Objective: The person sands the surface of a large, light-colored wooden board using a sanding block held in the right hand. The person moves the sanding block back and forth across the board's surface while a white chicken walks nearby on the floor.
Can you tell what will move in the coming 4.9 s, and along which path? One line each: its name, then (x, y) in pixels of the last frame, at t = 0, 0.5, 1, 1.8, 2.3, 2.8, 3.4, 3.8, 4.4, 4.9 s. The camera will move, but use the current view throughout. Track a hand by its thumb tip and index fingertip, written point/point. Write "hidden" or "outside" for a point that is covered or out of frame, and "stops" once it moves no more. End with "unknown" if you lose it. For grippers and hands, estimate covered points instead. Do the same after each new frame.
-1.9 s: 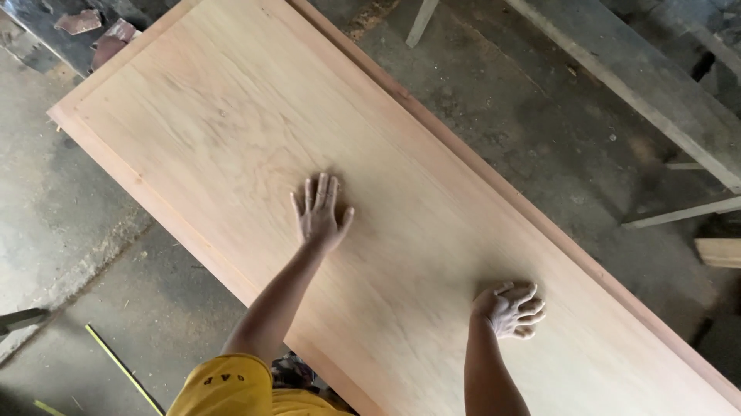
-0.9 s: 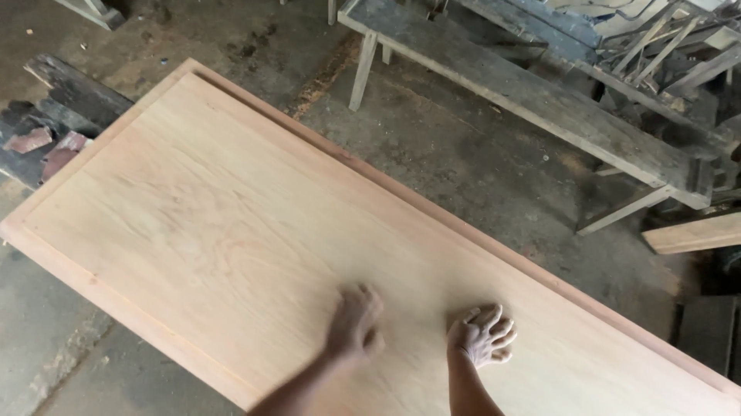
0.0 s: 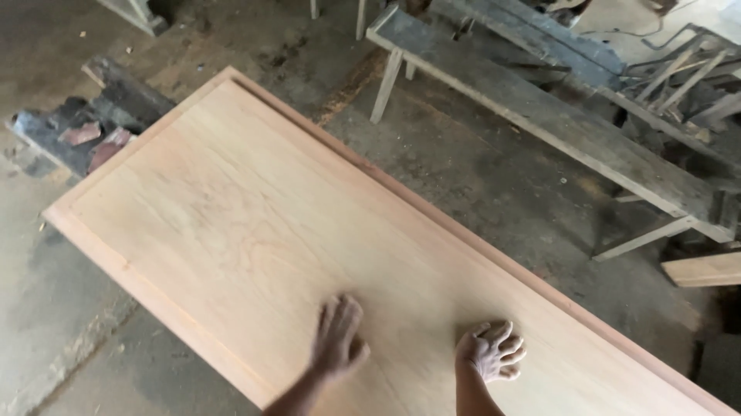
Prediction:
reddish-brown sandpaper piece: (342, 313) (339, 268) (284, 280) (332, 334) (345, 308) (366, 336) (390, 399) (337, 331) (354, 373) (368, 370)
left hand: (363, 342)/(357, 305) (362, 294)/(355, 265) (312, 297)/(301, 272) (341, 365)/(346, 334) (366, 338)/(362, 305) (229, 346)/(191, 355) (212, 371)/(239, 373) stops
right hand: (487, 326)/(508, 323) (486, 326)/(509, 324) (486, 324)/(510, 322) (485, 324)/(507, 320) (485, 325)/(507, 322) (365, 302)/(378, 282) (365, 412)/(365, 383) (314, 361)/(315, 325) (331, 399)/(328, 363) (348, 395)/(347, 363)

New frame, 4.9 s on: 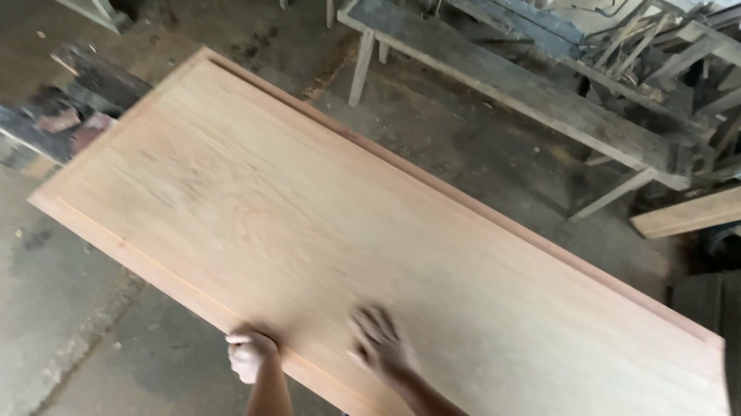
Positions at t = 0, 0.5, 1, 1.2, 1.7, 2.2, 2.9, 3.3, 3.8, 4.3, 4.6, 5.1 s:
reddish-brown sandpaper piece: (372, 322) (357, 308) (340, 307) (401, 352) (393, 347) (370, 348) (363, 341) (295, 308) (296, 314) (256, 266) (256, 251) (294, 229)
left hand: (224, 337)/(251, 342) (227, 337)/(250, 341) (225, 338)/(247, 345) (225, 340)/(247, 347) (216, 339)/(241, 348) (225, 339)/(250, 343) (230, 337)/(255, 339) (227, 334)/(246, 336) (323, 329)/(302, 304) (304, 272)/(265, 248) (287, 276)/(270, 247) (338, 250)/(299, 221)
right hand: (355, 349)/(352, 318) (336, 338)/(336, 304) (319, 332)/(320, 306) (373, 372)/(375, 342) (364, 361)/(366, 335) (348, 370)/(346, 338) (340, 368)/(337, 340) (318, 288)/(330, 265) (402, 280)/(411, 264) (402, 276)/(413, 260) (404, 278)/(414, 261) (397, 281)/(411, 262)

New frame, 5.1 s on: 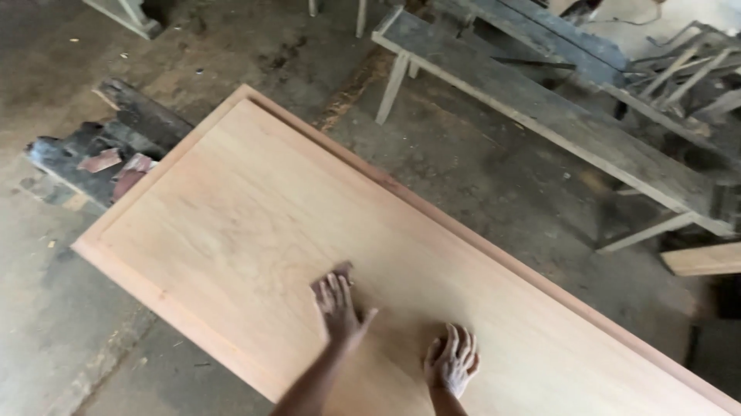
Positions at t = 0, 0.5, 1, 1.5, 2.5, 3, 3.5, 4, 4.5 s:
reddish-brown sandpaper piece: (332, 282) (323, 273) (346, 282) (342, 279) (373, 306) (374, 311) (376, 320) (371, 323) (365, 301)
left hand: (375, 304)/(338, 274) (370, 295)/(328, 267) (385, 310)/(352, 277) (381, 300)/(344, 273) (355, 302)/(341, 278) (249, 302)/(212, 317) (254, 299)/(216, 313) (252, 300)/(217, 315) (250, 306)/(219, 314)
right hand: (436, 342)/(451, 323) (434, 339)/(449, 321) (435, 339)/(449, 322) (435, 341)/(450, 323) (435, 338)/(450, 320) (360, 333)/(368, 303) (352, 338)/(360, 310) (351, 342)/(357, 314) (344, 323)/(354, 295)

